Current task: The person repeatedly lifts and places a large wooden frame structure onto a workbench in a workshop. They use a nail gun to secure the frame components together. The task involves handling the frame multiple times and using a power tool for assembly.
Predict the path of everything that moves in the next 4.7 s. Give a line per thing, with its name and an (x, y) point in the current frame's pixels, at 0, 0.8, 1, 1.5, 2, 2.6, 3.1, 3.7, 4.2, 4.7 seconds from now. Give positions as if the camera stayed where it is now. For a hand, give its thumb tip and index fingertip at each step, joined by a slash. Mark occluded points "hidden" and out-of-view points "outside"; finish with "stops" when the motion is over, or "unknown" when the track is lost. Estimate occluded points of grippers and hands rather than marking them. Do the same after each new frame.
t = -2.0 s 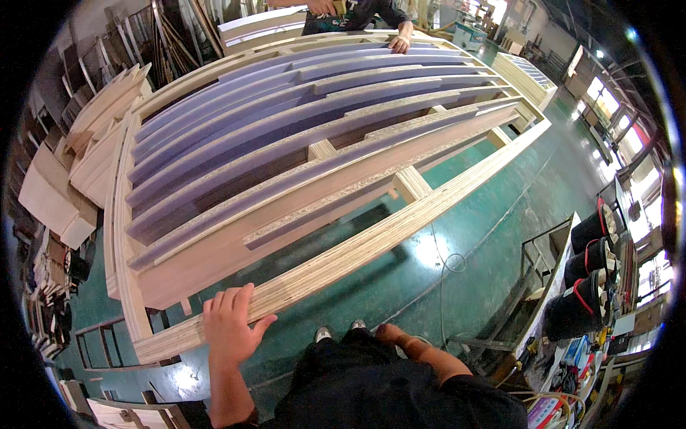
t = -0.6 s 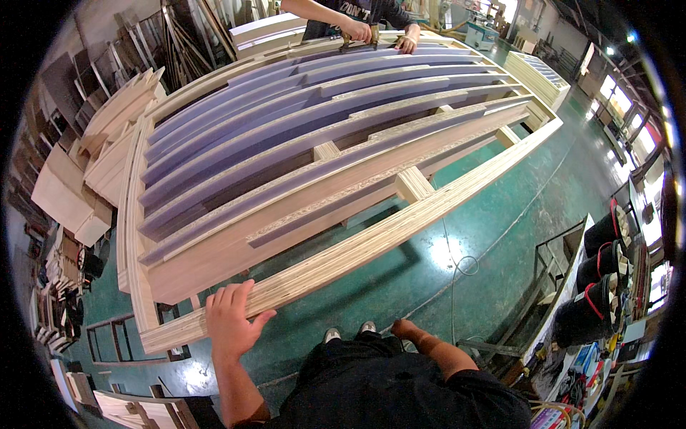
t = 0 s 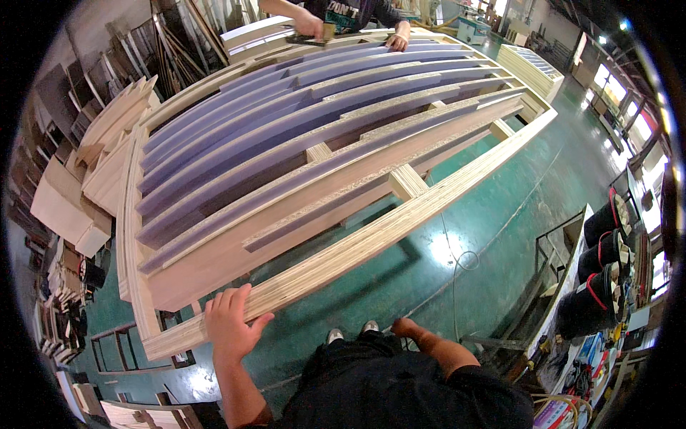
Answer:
slatted wooden frame: (343, 118) (343, 118) (343, 118) (343, 118) (343, 118) (252, 137) (264, 146) (289, 128) (283, 121) (283, 128)
left hand: (273, 318)/(247, 288) (273, 314)/(247, 286) (275, 315)/(248, 287) (276, 315)/(250, 286) (181, 335)/(162, 315) (162, 339)/(161, 337) (119, 244)/(120, 241) (157, 158)/(164, 130) (154, 155)/(161, 141) (153, 154)/(160, 141)
right hand: (395, 333)/(396, 332) (397, 331)/(397, 329) (398, 332)/(398, 329) (399, 332)/(398, 330) (396, 332)/(396, 328) (163, 354)/(159, 334) (157, 342)/(171, 314) (163, 305)/(170, 305) (169, 309)/(176, 314) (166, 306)/(174, 317)

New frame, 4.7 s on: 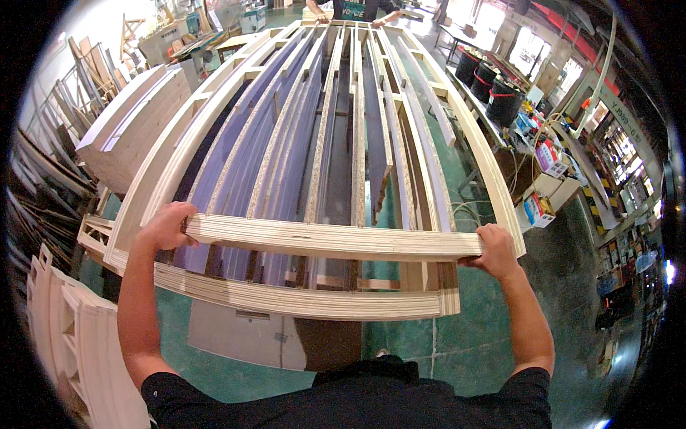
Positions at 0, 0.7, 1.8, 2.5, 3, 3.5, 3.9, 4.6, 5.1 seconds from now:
slatted wooden frame: (343, 105) (366, 88) (431, 69) (420, 49) (404, 34) (398, 30) (398, 31) (383, 21) (373, 16)
left hand: (194, 248)/(192, 221) (196, 226)/(200, 199) (370, 126)/(370, 107) (373, 68)/(373, 59) (370, 43)/(370, 37) (366, 39)/(366, 33) (362, 38)/(363, 33) (350, 28)/(350, 24) (343, 22)/(342, 19)
right hand: (458, 265)/(480, 237) (490, 247)/(508, 222) (530, 166)/(536, 153) (491, 103)/(498, 96) (466, 72)/(472, 67) (456, 69)/(462, 64) (445, 62)/(452, 58) (418, 44)/(424, 41) (402, 33)/(408, 30)

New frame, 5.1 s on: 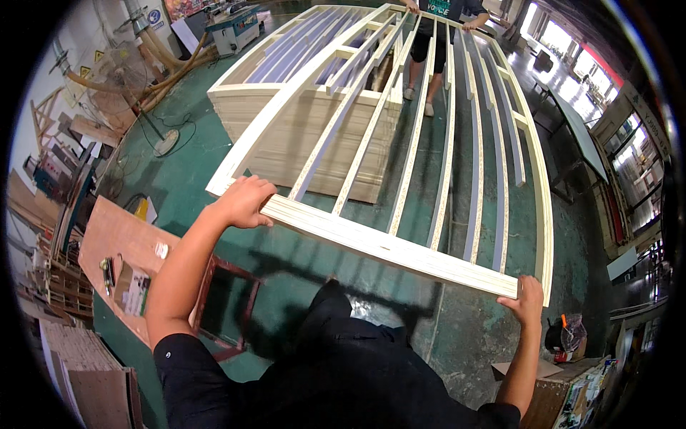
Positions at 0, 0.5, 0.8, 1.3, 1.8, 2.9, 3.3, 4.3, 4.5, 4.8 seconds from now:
slatted wooden frame: (420, 107) (401, 69) (386, 60) (367, 48) (349, 49) (339, 51) (341, 51) (353, 58) (353, 61) (349, 65)
left hand: (268, 227)/(271, 199) (277, 142)/(280, 123) (281, 123)/(285, 106) (255, 108)/(260, 94) (242, 107)/(247, 95) (233, 119)/(236, 108) stops
right hand: (495, 304)/(520, 283) (476, 209)/(497, 194) (467, 178)/(487, 165) (429, 143)/(448, 131) (400, 139)/(419, 126) (393, 141)/(399, 124) (391, 139)/(398, 124) (387, 137)/(392, 124) stops

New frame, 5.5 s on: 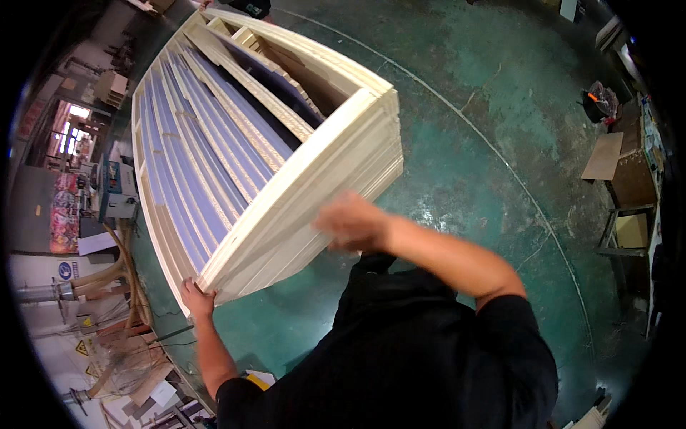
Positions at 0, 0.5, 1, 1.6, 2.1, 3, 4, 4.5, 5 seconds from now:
slatted wooden frame: (220, 123) (229, 100) (229, 100) (229, 100) (229, 100) (229, 100) hidden hidden hidden
left hand: (214, 292)/(192, 281) (443, 273)/(435, 265) (570, 238)/(564, 235) (615, 265)/(614, 261) (622, 323)/(622, 317) (624, 346)/(626, 344) unknown
right hand: (337, 240)/(325, 225) (553, 314)/(550, 307) unknown

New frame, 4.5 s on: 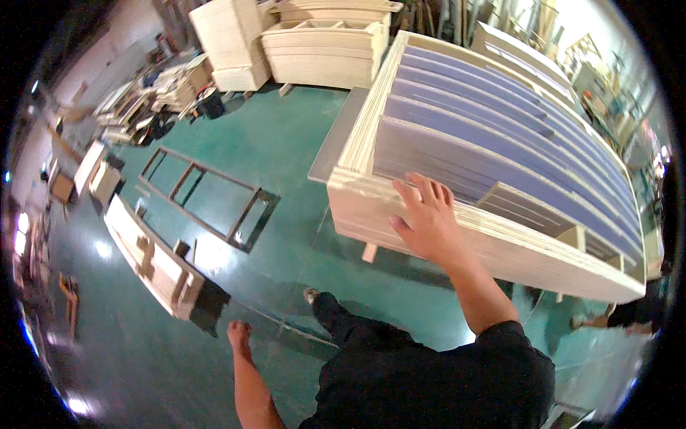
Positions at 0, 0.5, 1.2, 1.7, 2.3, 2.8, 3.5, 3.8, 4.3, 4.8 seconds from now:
slatted wooden frame: (514, 150) (510, 183) (524, 178) (536, 180) (547, 171) (557, 173) (560, 179) (558, 181) (555, 189) (574, 214)
left hand: (248, 324)/(248, 323) (312, 150)/(313, 153) (398, 63)/(423, 57) (399, 57)/(412, 58) (398, 53)/(413, 51) (406, 51)/(418, 50) (414, 63)/(426, 62) (415, 67)/(428, 65) (416, 74)/(428, 72) (415, 70)/(431, 70)
right hand: (395, 221)/(400, 192) (386, 205)/(396, 198) (342, 173)/(375, 174) (348, 177)/(370, 176) (345, 164)/(369, 164) (342, 172)/(365, 173) (339, 200)/(363, 207) (344, 204)/(365, 206) (347, 214)/(371, 219) (345, 258)/(372, 271)

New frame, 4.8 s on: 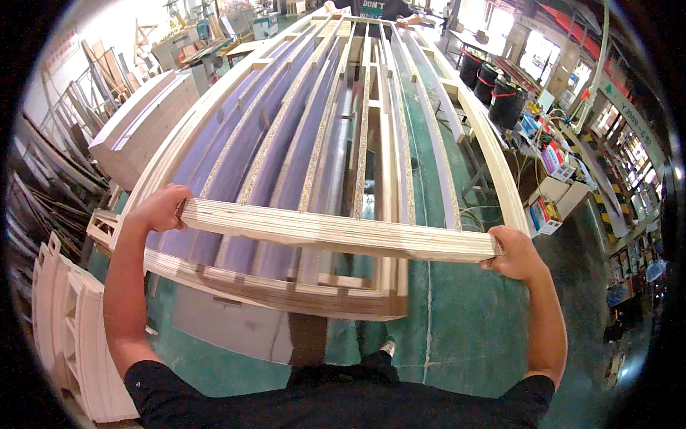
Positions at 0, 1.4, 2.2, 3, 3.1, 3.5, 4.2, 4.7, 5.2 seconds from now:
slatted wooden frame: (352, 94) (432, 45) (413, 21) (388, 12) (384, 12) (385, 12) (386, 11) (387, 12) (380, 13)
left hand: (182, 231)/(188, 206) (347, 99)/(348, 87) (356, 47)/(358, 41) (356, 31)/(356, 28) (356, 29)/(356, 26) (353, 28)/(354, 26) (350, 28)/(352, 24) stops
right hand: (485, 266)/(491, 240) (505, 126)/(504, 116) (465, 70)/(465, 63) (439, 47)/(438, 42) (438, 47)/(436, 42) (434, 46)/(434, 41) (420, 42)/(423, 38) (422, 43)/(423, 39) (414, 41)/(415, 38)

